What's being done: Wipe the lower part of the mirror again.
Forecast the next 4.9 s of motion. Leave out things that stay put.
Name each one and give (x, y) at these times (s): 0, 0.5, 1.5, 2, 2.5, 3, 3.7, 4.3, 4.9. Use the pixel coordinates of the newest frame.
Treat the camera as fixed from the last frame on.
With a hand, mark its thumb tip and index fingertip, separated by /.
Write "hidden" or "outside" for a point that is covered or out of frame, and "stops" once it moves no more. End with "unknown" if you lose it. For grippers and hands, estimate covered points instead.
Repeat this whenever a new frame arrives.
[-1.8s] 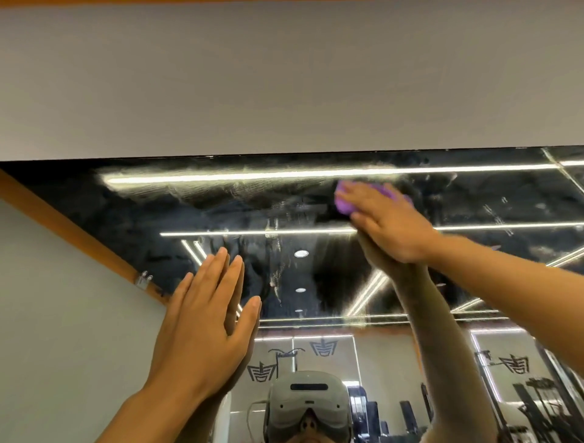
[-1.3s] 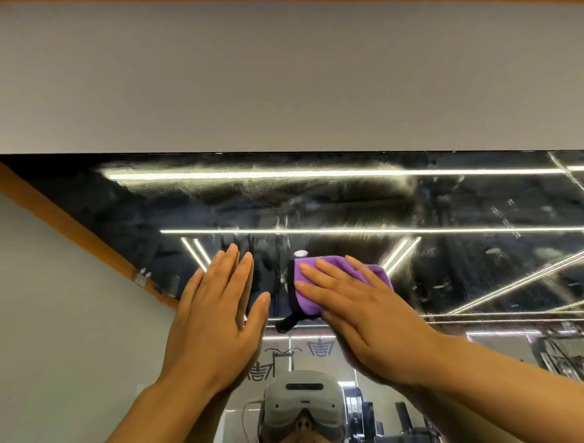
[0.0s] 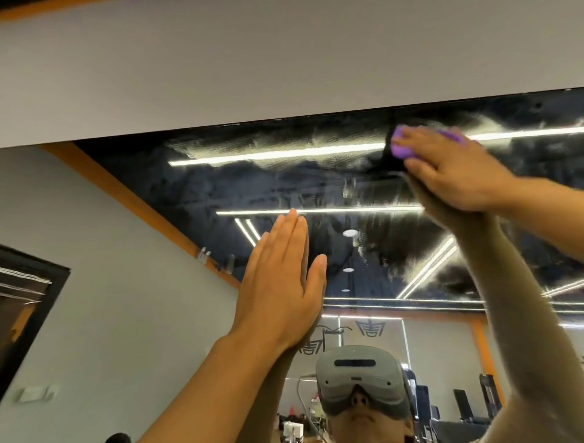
purple cleaning cloth with black edging: (424, 148) (365, 266) (326, 309) (441, 147) (285, 279) (363, 162) (427, 153) (251, 238) (265, 192)
left hand: (322, 254)/(304, 204) (291, 244)/(272, 205) (244, 295)/(231, 240) (226, 308)/(221, 248) (232, 306)/(225, 249) (221, 310)/(198, 250) (180, 317)/(152, 267) (148, 340)/(139, 279) (147, 339)/(133, 276)
right hand: (405, 157)/(393, 133) (352, 299)/(320, 266) (315, 339)/(285, 304) (405, 152)/(416, 127) (278, 305)/(252, 269) (328, 172)/(340, 139) (391, 160)/(411, 132) (220, 271)/(224, 225) (233, 201)/(250, 164)

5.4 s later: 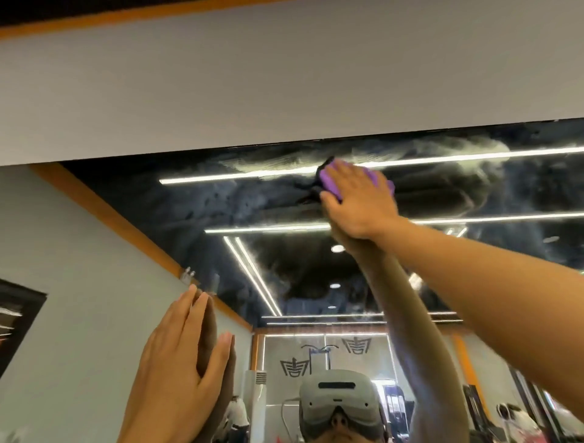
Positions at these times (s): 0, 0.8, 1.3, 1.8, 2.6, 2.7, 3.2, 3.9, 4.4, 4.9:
purple cleaning cloth with black edging: (354, 183) (234, 201) (237, 181) (241, 159) (155, 213) (208, 183) (105, 295) (162, 337) (250, 230) (219, 329)
left hand: (231, 330)/(205, 279) (120, 361)/(116, 287) unknown
right hand: (323, 190)/(329, 162) (205, 214)/(208, 184) (207, 183)/(223, 161) (217, 164)/(225, 152) (130, 227)/(131, 203) (183, 194)/(187, 172) (75, 325)/(76, 295) (122, 370)/(128, 328) (221, 243)/(230, 214) (192, 364)/(186, 322)

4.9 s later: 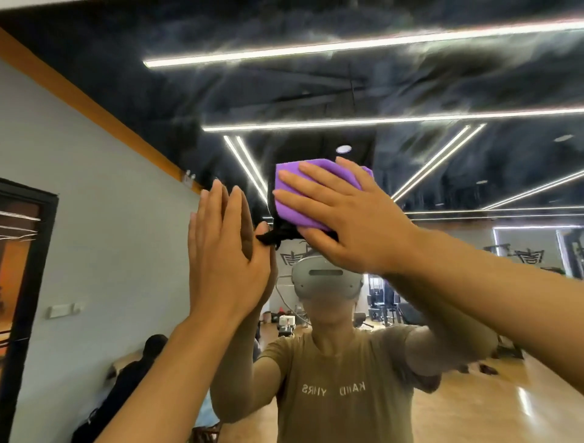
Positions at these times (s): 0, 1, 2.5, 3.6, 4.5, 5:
purple cleaning cloth with black edging: (319, 195) (386, 142) (460, 190) (582, 129) outside outside
left hand: (260, 228)/(233, 182) (336, 215)/(302, 169) (400, 211)/(373, 164) (504, 210)/(436, 152) (511, 224)/(473, 179) (515, 227)/(496, 182)
right hand: (300, 226)/(280, 191) (365, 163)/(343, 129) (443, 221)/(411, 186) (551, 165)/(527, 117) outside/(572, 105) outside

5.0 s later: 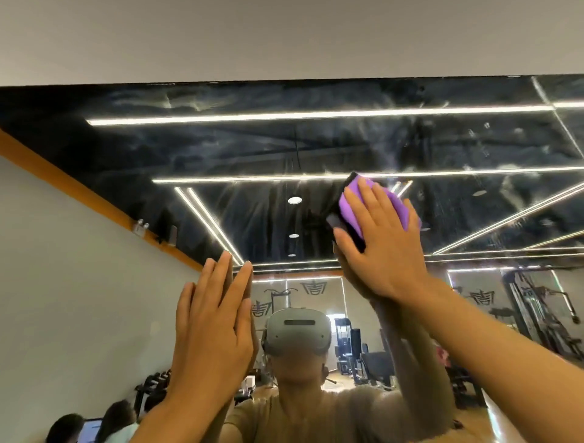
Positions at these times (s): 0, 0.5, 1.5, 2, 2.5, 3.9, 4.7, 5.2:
purple cleaning cloth with black edging: (374, 209) (382, 207) (397, 200) (412, 265) (408, 235) (419, 365) (351, 407) (337, 211)
left hand: (249, 297)/(245, 256) (265, 303)/(245, 253) (263, 310)/(241, 256) (269, 323)/(244, 268) (272, 341)/(244, 288) (310, 355)/(248, 305) (288, 382)/(251, 326) (283, 401)/(252, 336)
right hand: (338, 227)/(346, 188) (352, 220)/(357, 184) (369, 206)/(384, 176) (380, 278)/(389, 237) (372, 249)/(381, 211) (386, 395)/(378, 331) outside/(310, 389) (316, 228)/(307, 196)

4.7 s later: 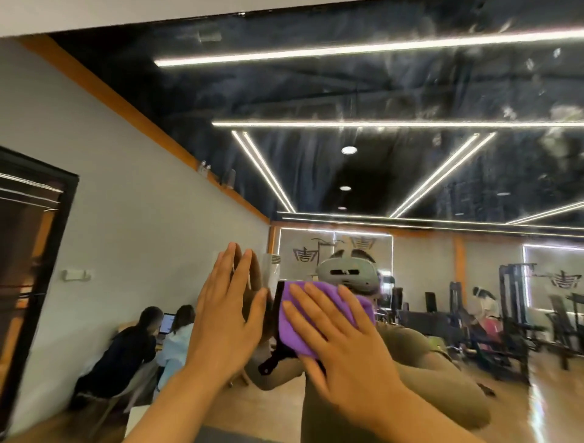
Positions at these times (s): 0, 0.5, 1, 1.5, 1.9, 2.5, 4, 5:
purple cleaning cloth with black edging: (321, 319) (341, 151) (273, 319) (286, 171) (195, 315) (210, 219) (121, 282) (97, 253)
left hand: (267, 287)/(244, 242) (259, 299)/(242, 249) (219, 307)/(201, 262) (196, 313)/(163, 257) (138, 312)/(120, 270) (126, 323)/(114, 278) (76, 315)/(94, 285) (35, 300)/(35, 261)
right hand: (298, 349)/(290, 300) (316, 167)/(315, 135) (259, 350)/(241, 307) (259, 185)/(266, 153) (183, 343)/(169, 306) (183, 234)/(200, 197) (99, 307)/(99, 271) (90, 271)/(83, 247)

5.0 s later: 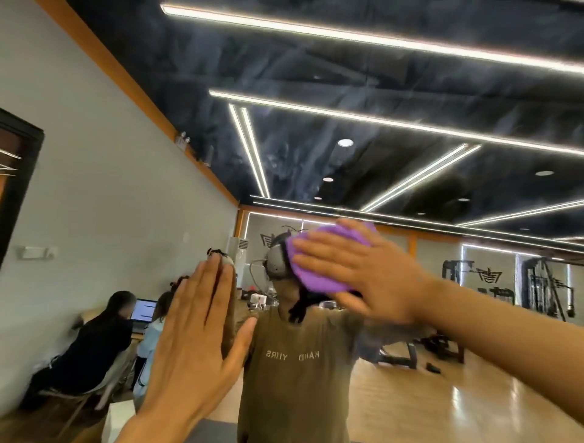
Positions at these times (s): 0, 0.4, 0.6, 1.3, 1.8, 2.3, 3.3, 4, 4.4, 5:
purple cleaning cloth with black edging: (328, 259) (339, 142) (265, 257) (267, 140) (224, 193) (191, 209) (171, 322) (220, 340) (267, 250) (278, 339)
left hand: (256, 318)/(226, 263) (218, 297)/(202, 249) (198, 298)/(188, 249) (164, 302)/(137, 248) (127, 292)/(133, 257) (92, 285)/(99, 249) (90, 295)/(88, 245) (136, 329)/(116, 280) (168, 341)/(138, 289) (195, 335)/(165, 285)
right hand: (325, 283)/(298, 250) (307, 158)/(314, 123) (243, 286)/(230, 243) (228, 163)/(238, 125) (200, 218)/(192, 179) (162, 237)/(157, 196) (154, 355)/(134, 311) (190, 366)/(194, 313) (241, 267)/(250, 224) (248, 360)/(264, 311)

